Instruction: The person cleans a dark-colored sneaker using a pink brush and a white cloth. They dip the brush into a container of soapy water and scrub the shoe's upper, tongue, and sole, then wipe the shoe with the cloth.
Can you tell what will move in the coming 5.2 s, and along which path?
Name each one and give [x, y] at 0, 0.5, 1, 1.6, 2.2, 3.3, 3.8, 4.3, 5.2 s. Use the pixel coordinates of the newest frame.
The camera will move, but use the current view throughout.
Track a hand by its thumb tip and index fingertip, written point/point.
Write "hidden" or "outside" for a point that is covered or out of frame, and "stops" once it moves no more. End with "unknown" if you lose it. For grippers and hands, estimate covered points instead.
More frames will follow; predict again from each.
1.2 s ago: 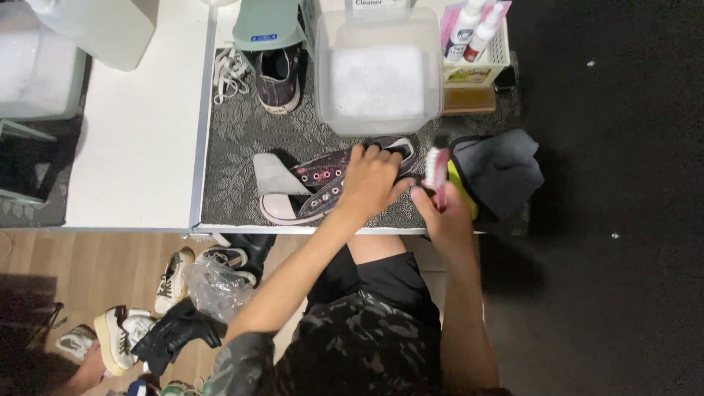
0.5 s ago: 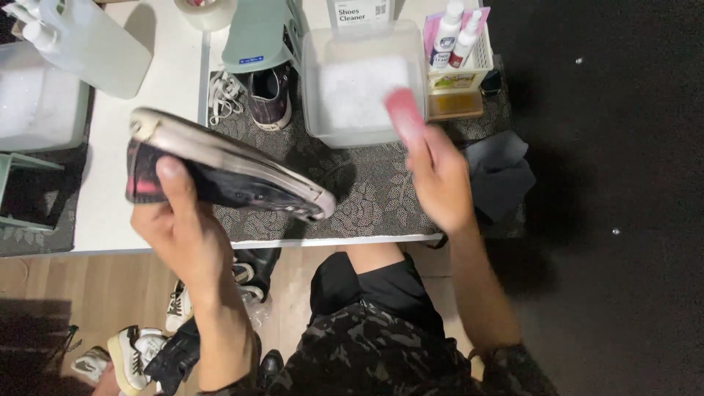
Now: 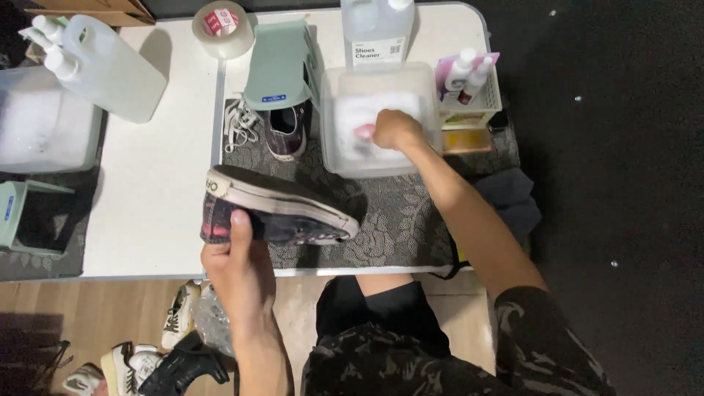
dark canvas sneaker: [279, 211] [292, 230] [291, 232] [294, 213] [321, 196] [318, 193] [302, 183] [321, 179] [318, 160]
pink scrub brush: [366, 132] hidden hidden [375, 115] [396, 120] [385, 110] [401, 110] [400, 115] [403, 100]
left hand: [237, 203]/[245, 199] [220, 228]/[263, 209] [216, 237]/[256, 214] [250, 220]/[272, 227] [295, 195]/[306, 191] [307, 219]/[316, 209] [276, 194]/[307, 198] [307, 171]/[325, 188] [297, 155]/[318, 177]
right hand: [375, 131]/[385, 134] [395, 138]/[390, 146] [408, 133]/[398, 129] [414, 142]/[393, 128] [400, 132]/[400, 135] [386, 130]/[386, 133] [392, 116]/[386, 120] [387, 110]/[381, 121] [398, 103]/[397, 120]

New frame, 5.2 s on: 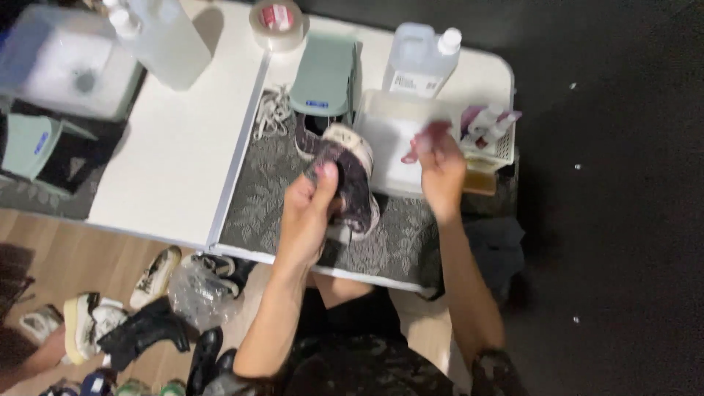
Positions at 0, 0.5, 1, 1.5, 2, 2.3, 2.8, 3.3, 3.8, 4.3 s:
dark canvas sneaker: [350, 181] [354, 180] [345, 173] [341, 171] [321, 181] [317, 182] [336, 172] [319, 183] [319, 174] [340, 167]
pink scrub brush: [427, 141] [413, 121] [356, 147] [362, 152] [323, 177] [335, 189] [358, 178] [350, 211] [339, 210] [349, 178]
left hand: [334, 173]/[346, 195] [328, 163]/[347, 171] [314, 162]/[344, 157] [310, 170]/[342, 161] [293, 181]/[329, 179] [288, 185]/[317, 197] [361, 213]/[350, 187] [314, 196]/[326, 199] [309, 194]/[328, 178] [304, 193]/[345, 178]
right hand: [422, 143]/[417, 157] [417, 135]/[411, 151] [362, 169]/[361, 134] [365, 176]/[366, 144] [341, 187]/[335, 164] [350, 203]/[352, 177] [364, 189]/[358, 200] [355, 213]/[350, 235] [344, 213]/[342, 239] [358, 195]/[359, 213]

